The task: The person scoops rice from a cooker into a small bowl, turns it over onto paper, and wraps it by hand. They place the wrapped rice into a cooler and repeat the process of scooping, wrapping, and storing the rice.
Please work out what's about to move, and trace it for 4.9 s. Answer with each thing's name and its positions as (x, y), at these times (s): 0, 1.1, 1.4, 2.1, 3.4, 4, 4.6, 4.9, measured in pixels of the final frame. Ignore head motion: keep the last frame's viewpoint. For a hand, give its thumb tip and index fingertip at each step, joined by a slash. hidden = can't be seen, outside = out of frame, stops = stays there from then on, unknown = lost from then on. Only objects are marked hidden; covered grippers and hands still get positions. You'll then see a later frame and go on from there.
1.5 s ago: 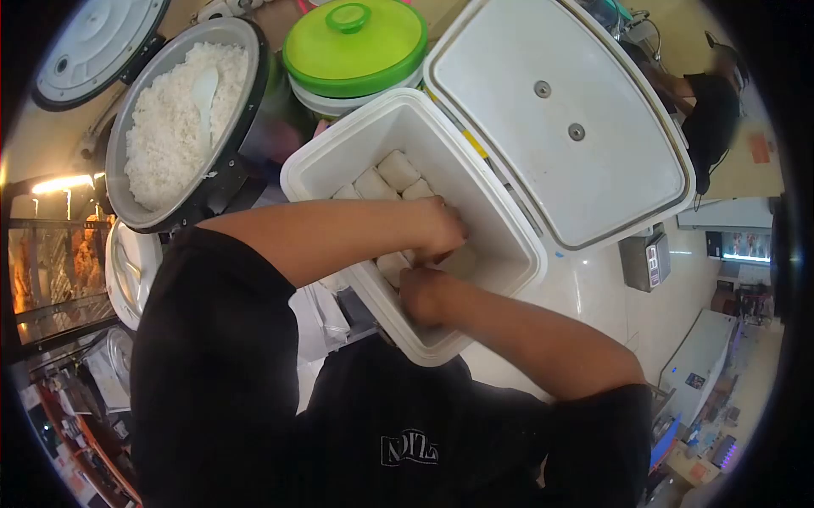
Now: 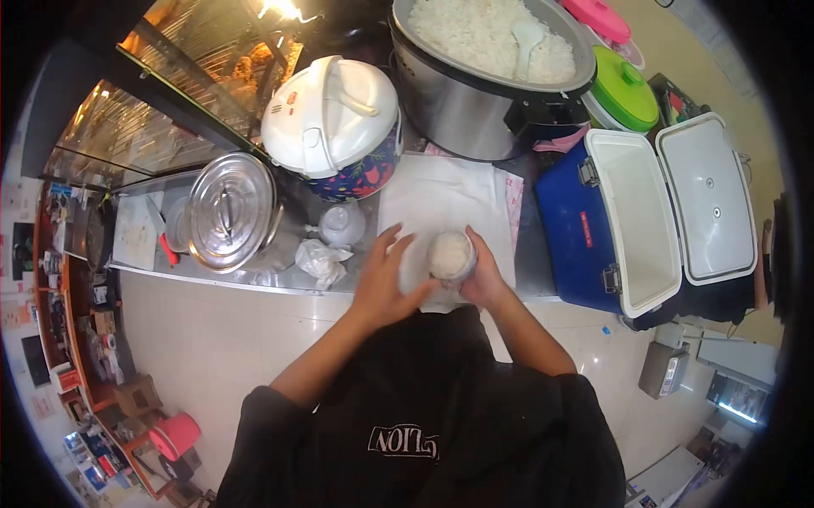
small plastic-lined bowl: (452, 258) (522, 223) stops
white wrapping paper sheet: (436, 229) (433, 240) (439, 246) (444, 248) (440, 237) (446, 237) (435, 250) (432, 253)
molded rice portion: (449, 255) (431, 235) (431, 235) (440, 252) hidden (436, 244) stops
left hand: (432, 286)/(415, 240) (390, 290)/(394, 282) (396, 271)/(400, 262) (393, 244)/(390, 252) (412, 273)/(400, 241) (414, 246)/(416, 240) (418, 265)/(413, 246) (433, 253)/(414, 238)
right hand: (467, 231)/(440, 239) (469, 268)/(484, 237) (474, 275)/(475, 265) (484, 262)/(492, 268) (435, 284)/(425, 267) (460, 255)/(465, 249) (450, 262)/(453, 249) (448, 259)/(454, 246)

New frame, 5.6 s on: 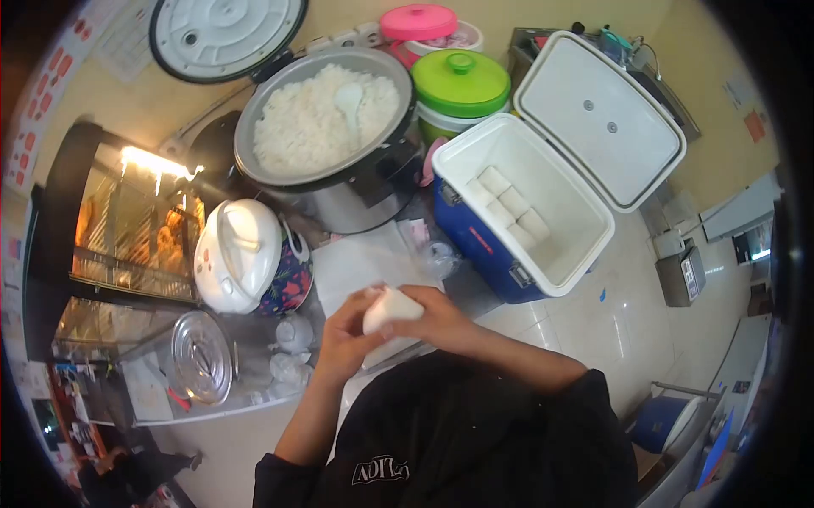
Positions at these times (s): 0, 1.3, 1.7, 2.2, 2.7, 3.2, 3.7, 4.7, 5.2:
small plastic-lined bowl: (440, 259) (440, 259) (440, 259) (403, 307) (359, 359) (377, 361) (373, 373) (394, 387) (393, 390)
white rice paddle: (350, 105) (350, 105) (350, 105) (350, 105) (348, 99) hidden hidden hidden (331, 117)
white wrapping paper sheet: (392, 312) (528, 260) hidden hidden hidden hidden hidden hidden hidden
molded rice portion: (392, 312) (528, 260) hidden hidden hidden hidden hidden hidden hidden
left hand: (387, 325)/(377, 290) (428, 331)/(416, 310) (375, 317)/(354, 295) (387, 334)/(365, 312) (312, 343)/(348, 331) (330, 369)/(351, 350) (328, 383)/(346, 362) (346, 398)/(370, 378) (341, 404)/(364, 370)
right hand: (384, 327)/(384, 313) (535, 269)/(537, 264) (452, 244)/(466, 237) (438, 283)/(419, 252) (334, 127)/(342, 120) (342, 123)/(344, 111) (355, 72)/(340, 64) (287, 94)/(280, 101) (330, 100)/(322, 104)

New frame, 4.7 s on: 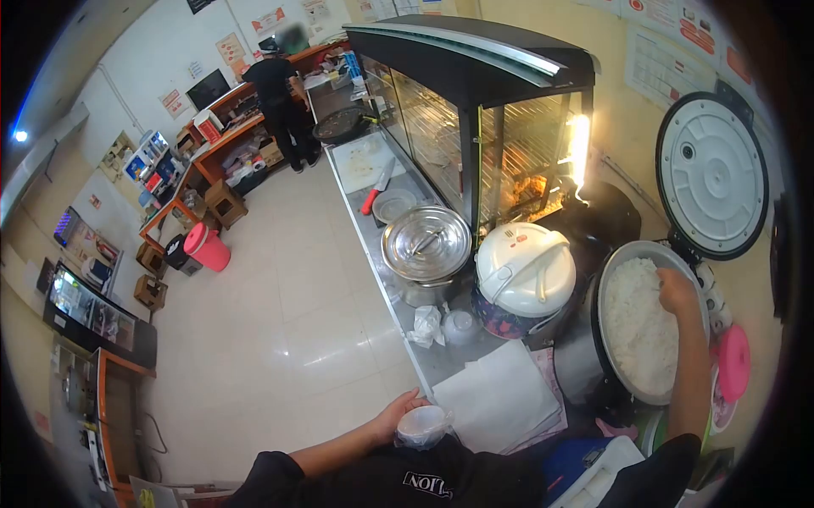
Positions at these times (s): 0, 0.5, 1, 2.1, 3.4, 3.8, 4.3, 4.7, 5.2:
small plastic-lined bowl: (422, 427) (422, 428) (430, 413) (620, 307) (612, 301) (646, 317) (638, 314) stops
white rice paddle: hidden (653, 333) hidden (669, 322) (640, 342) (646, 313) (639, 310) (637, 301) (636, 304)
molded rice portion: hidden hidden hidden hidden (609, 296) (652, 312) hidden hidden hidden
left hand: (414, 390)/(434, 411) (411, 390)/(443, 407) (412, 385)/(451, 399) (623, 285)/(618, 276) (600, 264)/(616, 273) (646, 281)/(661, 295) (641, 278)/(656, 296) (629, 272)/(647, 280) (617, 283)/(632, 280)
right hand: (667, 285)/(661, 278) (667, 340)/(664, 332) (683, 342)/(679, 335) (684, 352)/(679, 340) (653, 360)/(653, 361) (661, 362)/(669, 320) (664, 363)/(666, 320) (659, 365)/(665, 314) (654, 369)/(668, 322)

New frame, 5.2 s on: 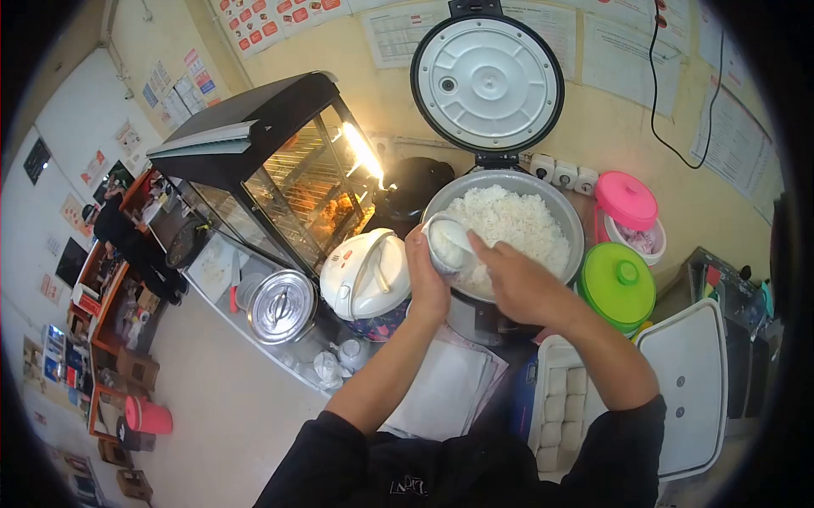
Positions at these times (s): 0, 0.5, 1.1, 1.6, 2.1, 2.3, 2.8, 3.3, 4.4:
small plastic-lined bowl: (449, 245) (433, 268) (378, 278) (412, 281) (443, 261) (436, 266) (437, 286) (423, 299) (407, 356)
white rice paddle: (453, 239) (470, 244) (474, 248) (478, 250) (457, 255) (471, 258) (459, 261) (455, 295) (517, 245)
molded rice portion: hidden (432, 265) (378, 275) (410, 278) (442, 256) (434, 257) (434, 286) (420, 291) (407, 354)
left hand: (413, 238)/(432, 226) (405, 243)/(430, 233) (345, 265)/(374, 249) (379, 267)/(397, 257) (411, 239)/(445, 238) (410, 242)/(441, 244) (406, 254)/(436, 250) (398, 273)/(436, 274) (371, 331)/(404, 319)
right hand: (496, 276)/(479, 232) (482, 255)/(502, 276) (488, 253)/(490, 253) (493, 253)/(491, 248) (491, 271)/(482, 240) (475, 267)/(492, 275) (460, 269)/(488, 271) (452, 307)/(477, 306) (434, 319)/(404, 324)

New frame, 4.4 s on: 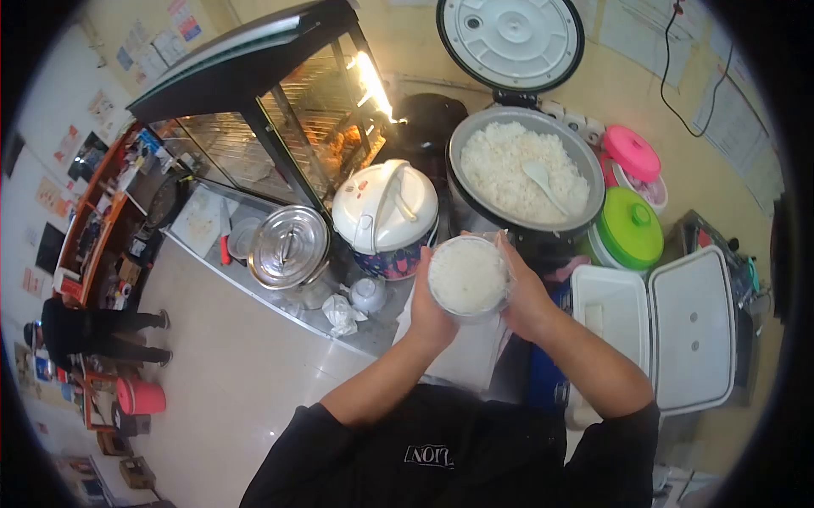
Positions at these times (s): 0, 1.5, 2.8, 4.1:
small plastic-lined bowl: (468, 277) (446, 319) (500, 340) (503, 332)
white wrapping paper sheet: (458, 349) (458, 349) (439, 312) (429, 350)
molded rice portion: (468, 274) hidden (500, 339) hidden
left hand: (425, 252)/(461, 236) (422, 310)/(417, 297) (396, 314)/(388, 303) (383, 370)/(389, 360)
right hand: (503, 232)/(461, 242) (440, 334)/(451, 302) (513, 340)/(512, 324) (488, 326)/(529, 324)

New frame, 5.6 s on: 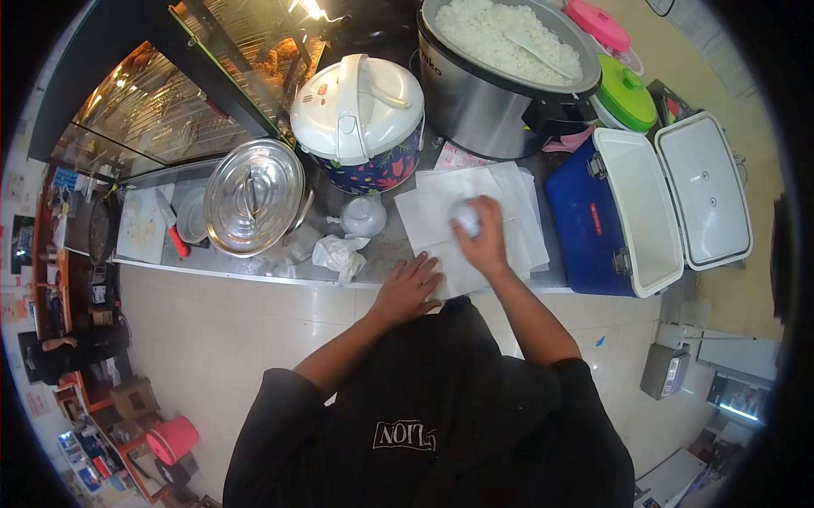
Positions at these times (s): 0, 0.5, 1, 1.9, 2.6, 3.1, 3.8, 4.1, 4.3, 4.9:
small plastic-lined bowl: (466, 220) (458, 228) (471, 228) (529, 182) stops
white wrapping paper sheet: (455, 241) (455, 241) (455, 241) (470, 243) (469, 231) (468, 224) (472, 227) (470, 228) (469, 228) (453, 227)
left hand: (440, 302)/(439, 274) (436, 294)/(439, 288) (436, 296)/(440, 289) (435, 250)/(432, 250) (426, 225)/(424, 231) (436, 212)/(426, 191) (440, 214)/(434, 212) (467, 274)/(468, 245) (472, 284)/(470, 247) (476, 274)/(472, 240)
right hand: (456, 225)/(469, 204) (448, 245)/(450, 210) (461, 242)/(478, 207) (505, 264)/(507, 254) (515, 237)/(515, 245) (498, 207)/(496, 196) (483, 202)/(480, 170) (476, 212)/(476, 194) (470, 208)/(473, 192) (479, 235)/(477, 231)

